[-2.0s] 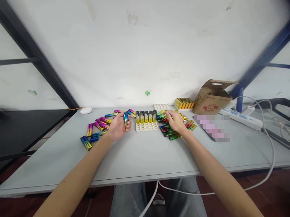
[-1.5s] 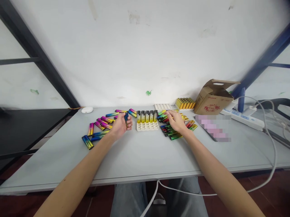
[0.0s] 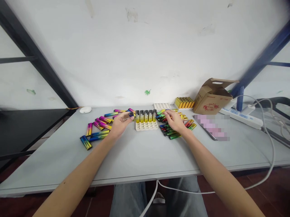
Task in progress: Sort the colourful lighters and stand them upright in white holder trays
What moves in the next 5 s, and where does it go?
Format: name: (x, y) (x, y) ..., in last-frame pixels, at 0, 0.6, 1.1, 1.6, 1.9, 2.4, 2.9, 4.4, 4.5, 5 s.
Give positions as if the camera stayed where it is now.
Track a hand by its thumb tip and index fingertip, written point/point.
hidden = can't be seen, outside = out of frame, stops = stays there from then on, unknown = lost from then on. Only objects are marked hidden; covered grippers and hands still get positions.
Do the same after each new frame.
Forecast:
blue and yellow gradient lighter: (129, 116) (133, 119) (135, 119) (136, 119) stops
blue and yellow gradient lighter: (131, 113) (131, 113) (131, 113) (131, 113) (131, 113) (131, 113) (131, 113) hidden (123, 115) (122, 117)
left hand: (135, 117)/(134, 114) (138, 121)/(137, 118) (139, 121)/(137, 117) (137, 121)/(134, 116) (137, 121)/(133, 116) (137, 123)/(131, 112) (139, 126)/(135, 112) unknown

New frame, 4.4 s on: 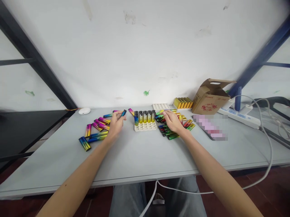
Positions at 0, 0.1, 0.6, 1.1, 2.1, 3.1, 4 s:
blue and yellow gradient lighter: hidden (121, 116) (120, 118) (121, 119) (125, 119) (137, 121) (141, 119)
right hand: (163, 113)/(160, 116) (163, 113)/(160, 116) (163, 113)/(160, 116) (164, 112)/(160, 116) (164, 112)/(161, 116) (139, 119)/(139, 116) (144, 119)/(141, 117)

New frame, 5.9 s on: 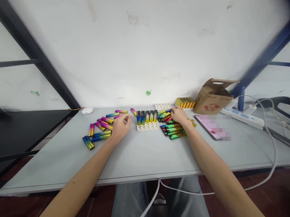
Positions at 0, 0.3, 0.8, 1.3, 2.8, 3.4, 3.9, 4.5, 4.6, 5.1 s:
blue and yellow gradient lighter: (170, 110) (171, 111) (171, 112) (173, 105) (159, 118) (156, 118) (157, 118) (153, 120) (153, 120) (149, 119)
right hand: (172, 112)/(170, 110) (172, 112)/(170, 110) (170, 113)/(171, 112) (166, 104)/(165, 103) (157, 112)/(158, 121) (158, 109)/(155, 121) (156, 110)/(150, 117) (149, 122)/(147, 119) (148, 122)/(147, 120) (148, 122)/(146, 115)

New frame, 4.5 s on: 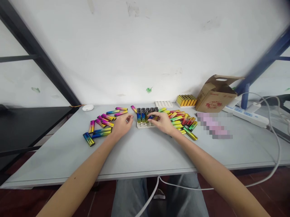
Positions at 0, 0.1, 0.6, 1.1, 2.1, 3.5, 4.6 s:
blue and yellow gradient lighter: (154, 118) (153, 117) (149, 116) stops
blue and yellow gradient lighter: hidden hidden hidden hidden hidden (162, 114) (165, 104)
right hand: (149, 119)/(148, 116) (148, 120)/(147, 118) (148, 120)/(146, 113) (150, 117)/(147, 112) (164, 115)/(160, 112) (163, 116)/(158, 115) (163, 106)/(162, 103)

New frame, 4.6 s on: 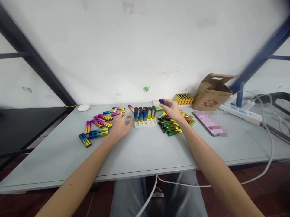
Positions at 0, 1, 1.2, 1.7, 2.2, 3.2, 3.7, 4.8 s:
blue and yellow gradient lighter: (163, 102) (161, 109) (165, 109) (164, 109) (162, 111) (157, 114) (155, 115) (150, 115)
left hand: (131, 120)/(131, 118) (131, 120)/(132, 119) (131, 121)/(132, 119) (131, 121)/(132, 119) (132, 121)/(132, 119) (131, 121)/(132, 119) (131, 121)/(131, 119) (132, 123)/(125, 114)
right hand: (160, 105)/(159, 102) (160, 104)/(161, 111) (164, 100)/(166, 112) (164, 103)/(165, 111) (161, 105)/(162, 113) unknown

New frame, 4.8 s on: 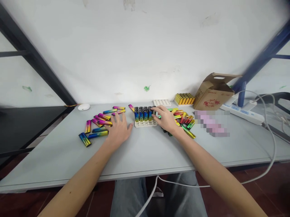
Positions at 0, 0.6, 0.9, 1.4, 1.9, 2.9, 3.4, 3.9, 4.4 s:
blue and yellow gradient lighter: (99, 130) (121, 122) (124, 116) (137, 118) (144, 119) (124, 117) (125, 118) (125, 119) (130, 120)
left hand: (132, 123)/(125, 114) (125, 124)/(126, 123) (128, 116)/(126, 112) (136, 118)/(131, 115) (145, 126)/(145, 126) (123, 109)/(124, 118) (125, 113)/(126, 118) (125, 113)/(126, 118) (129, 113)/(130, 119)
right hand: (154, 115)/(150, 110) (157, 112)/(153, 109) (158, 111)/(154, 110) (140, 124)/(139, 118) (145, 117)/(139, 118) (178, 96)/(163, 99) stops

